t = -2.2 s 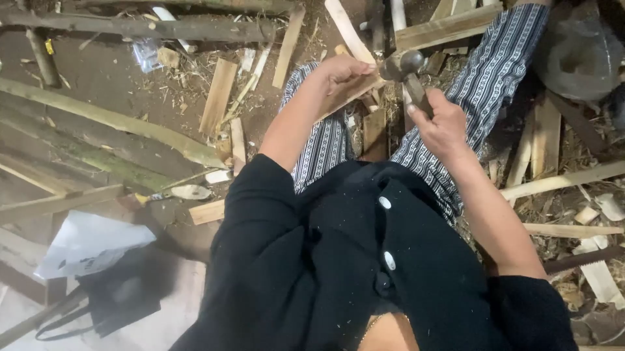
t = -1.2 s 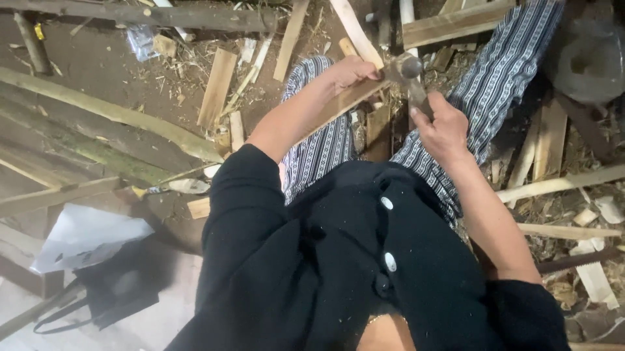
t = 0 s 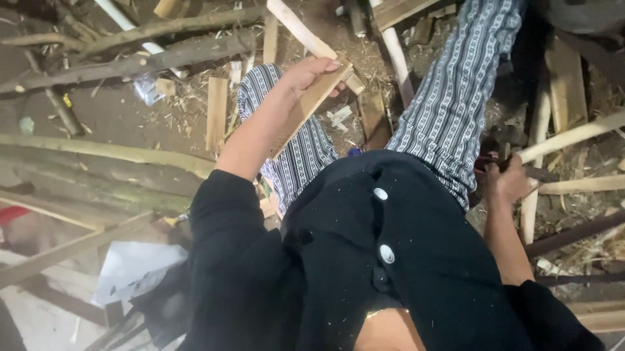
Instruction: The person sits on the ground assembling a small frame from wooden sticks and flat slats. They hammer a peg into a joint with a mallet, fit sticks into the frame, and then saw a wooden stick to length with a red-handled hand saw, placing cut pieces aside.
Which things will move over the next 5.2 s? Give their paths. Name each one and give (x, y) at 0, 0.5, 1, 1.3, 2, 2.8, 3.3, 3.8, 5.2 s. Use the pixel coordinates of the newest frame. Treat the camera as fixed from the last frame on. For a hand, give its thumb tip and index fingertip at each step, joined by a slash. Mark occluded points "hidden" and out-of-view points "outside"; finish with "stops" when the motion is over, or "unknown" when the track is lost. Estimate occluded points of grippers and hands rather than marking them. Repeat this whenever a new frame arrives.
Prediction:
frame of wooden sticks and slats: (324, 72) (332, 71) (327, 52) (333, 45) (350, 47) (354, 46) (353, 38) (353, 38) (361, 49)
short wide brown plank: (374, 119) (374, 119) (381, 135) (377, 117) (368, 68) (365, 62) (365, 55) hidden hidden
left hand: (334, 67)/(340, 67) (343, 68)/(348, 69) (333, 44)/(338, 44) (336, 25)/(341, 27) (360, 35)/(368, 38) (360, 42)/(355, 46) (363, 31)/(355, 15) (362, 32)/(351, 13) (379, 56)/(358, 31)
right hand: (495, 166)/(513, 158) (436, 63)/(432, 54) (381, 113)/(381, 80) (382, 95)/(385, 93) (363, 63)/(363, 39) (375, 42)/(364, 37) (364, 58)/(367, 47) (355, 47)/(373, 19) (534, 146)/(544, 138)

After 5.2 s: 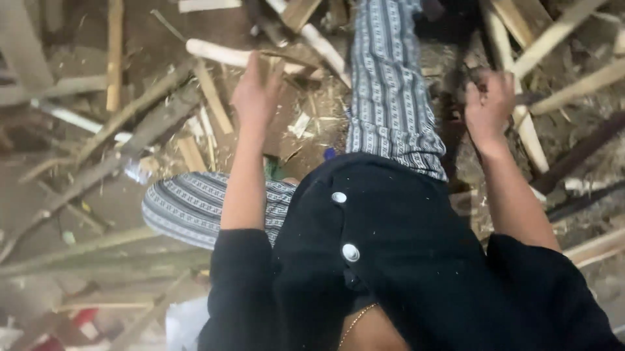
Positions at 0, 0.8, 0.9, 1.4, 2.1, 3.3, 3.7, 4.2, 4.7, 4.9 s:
hammer with wooden handle: (478, 83) (478, 83) (478, 83) (461, 84) (422, 25) (306, 59) (303, 66) (298, 67) (300, 73) (305, 57)
frame of wooden sticks and slats: (264, 66) (270, 69) (265, 70) (260, 68) (257, 67) (237, 80) (244, 75) stops
left hand: (282, 65)/(255, 50) (287, 69)/(270, 58) (286, 67)/(262, 55) (282, 71)/(252, 51) (280, 70)/(240, 46) (230, 64)/(259, 93) (238, 57)/(269, 86) (262, 63)/(239, 52) (256, 61)/(254, 61) (249, 68)/(258, 77)
right hand: (471, 86)/(476, 75) (458, 114)/(462, 118) (458, 107)/(461, 110) (463, 90)/(465, 97) (419, 39)/(405, 22) (308, 71)/(308, 64) (307, 76)/(302, 62) (304, 75)/(296, 58) (303, 81)/(300, 66) (315, 80)/(308, 57)

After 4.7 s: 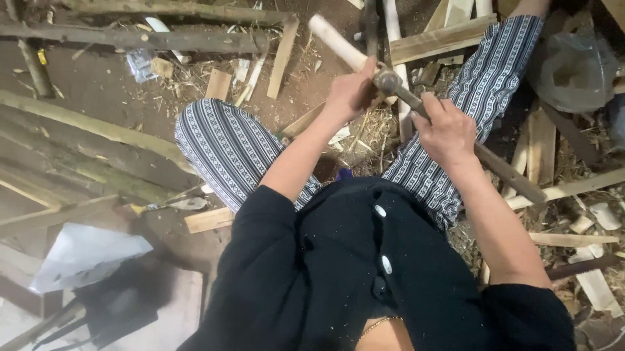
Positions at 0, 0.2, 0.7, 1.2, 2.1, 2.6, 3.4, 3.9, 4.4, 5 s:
hammer with wooden handle: (416, 103) (438, 96) (538, 171) (487, 222) hidden hidden hidden hidden hidden hidden
frame of wooden sticks and slats: (365, 72) (365, 72) (360, 75) (369, 79) (382, 73) (388, 81) (393, 90) (396, 88) (384, 82) (370, 79)
left hand: (384, 71)/(374, 69) (374, 72)/(374, 83) (385, 85)/(369, 62) (377, 86)/(376, 70) (360, 71)/(366, 52) (353, 94)/(359, 66) (380, 113)/(386, 79) (375, 118)/(380, 83) (352, 98)/(352, 71) (332, 78)/(338, 63)
right hand: (417, 111)/(424, 99) (437, 117)/(442, 98) (528, 182)/(530, 173) (474, 200)/(487, 206) (470, 121)/(489, 97) (461, 88)/(450, 73) (448, 90)/(445, 89) (457, 84)/(450, 73) (466, 75)/(454, 63) (450, 68)/(445, 68)

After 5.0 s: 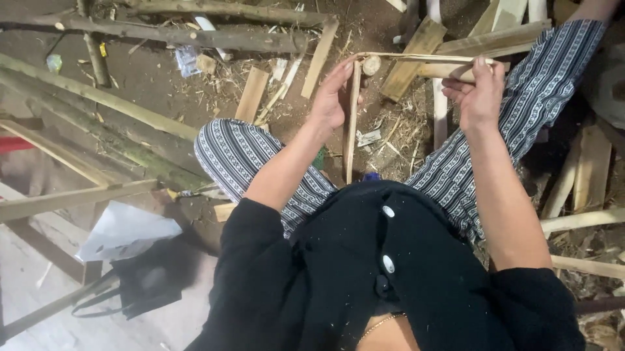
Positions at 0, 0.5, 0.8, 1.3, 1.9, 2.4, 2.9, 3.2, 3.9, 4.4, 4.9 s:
frame of wooden sticks and slats: (391, 70) (389, 75) (391, 77) (393, 76) (381, 84) (370, 103) (369, 97) (367, 95) (365, 98) (360, 100) (367, 101)
short wide brown plank: (412, 59) (412, 59) (412, 59) (412, 59) (412, 59) (412, 59) (412, 59) (412, 59) (424, 56) (425, 91) (382, 141)
left hand: (350, 67)/(359, 52) (353, 60)/(364, 51) (354, 59)/(366, 60) (345, 57)/(362, 59) (349, 58)/(373, 63) (382, 95)/(383, 76) (378, 84)/(381, 70) (376, 89)/(379, 73) (372, 98)/(382, 79) (370, 97)/(377, 77) (380, 95)/(369, 75)
right hand: (481, 61)/(477, 61) (465, 78)/(462, 80) (466, 82)/(465, 82) (474, 78)/(473, 86) (438, 99)/(424, 96) (381, 134)/(375, 125) (410, 111)/(408, 105) (414, 98)/(412, 91) (421, 71)/(424, 71) (418, 114)/(422, 102) (377, 156)/(379, 156)

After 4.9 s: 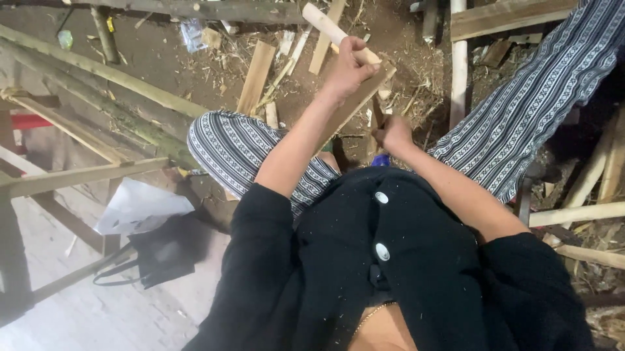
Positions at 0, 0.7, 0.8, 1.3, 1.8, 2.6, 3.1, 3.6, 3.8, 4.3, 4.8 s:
short wide brown plank: (377, 119) (377, 98) (377, 99) (380, 96) (384, 94) (384, 89) (387, 84) (390, 88) (389, 74) hidden hidden
left hand: (377, 67)/(365, 44) (380, 68)/(368, 49) (380, 68)/(369, 50) (380, 73)/(375, 48) (381, 73)/(377, 55) stops
right hand: (376, 134)/(379, 133) (367, 89)/(367, 93) (367, 86)/(367, 91) (363, 92)/(370, 84) (361, 94)/(372, 94) (366, 117)/(369, 97) (364, 122)/(367, 100) (381, 128)/(383, 101) (413, 71)/(409, 65) (388, 70)/(382, 58) (388, 71)/(380, 61)

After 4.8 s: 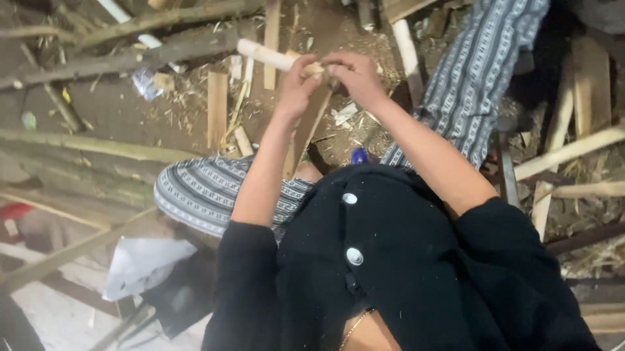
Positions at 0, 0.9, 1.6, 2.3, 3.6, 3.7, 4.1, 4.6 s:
hammer with wooden handle: (507, 161) (507, 161) (502, 153) (469, 88) (340, 72) (340, 72) (340, 73) (395, 62)
frame of wooden sticks and slats: (312, 80) (314, 83) (308, 83) (313, 73) (307, 67) stops
left hand: (320, 78)/(319, 58) (314, 81)/(309, 63) (316, 82)/(312, 64) (324, 61)/(319, 46) (317, 57)/(316, 48) (320, 61)/(317, 47) (318, 59)/(313, 48) (318, 55)/(312, 45)
right hand: (332, 69)/(321, 61) outside (490, 154)/(501, 142) (467, 96)/(462, 79) (342, 77)/(345, 61) (342, 78)/(344, 68) (343, 80)/(344, 65) (401, 71)/(396, 69)

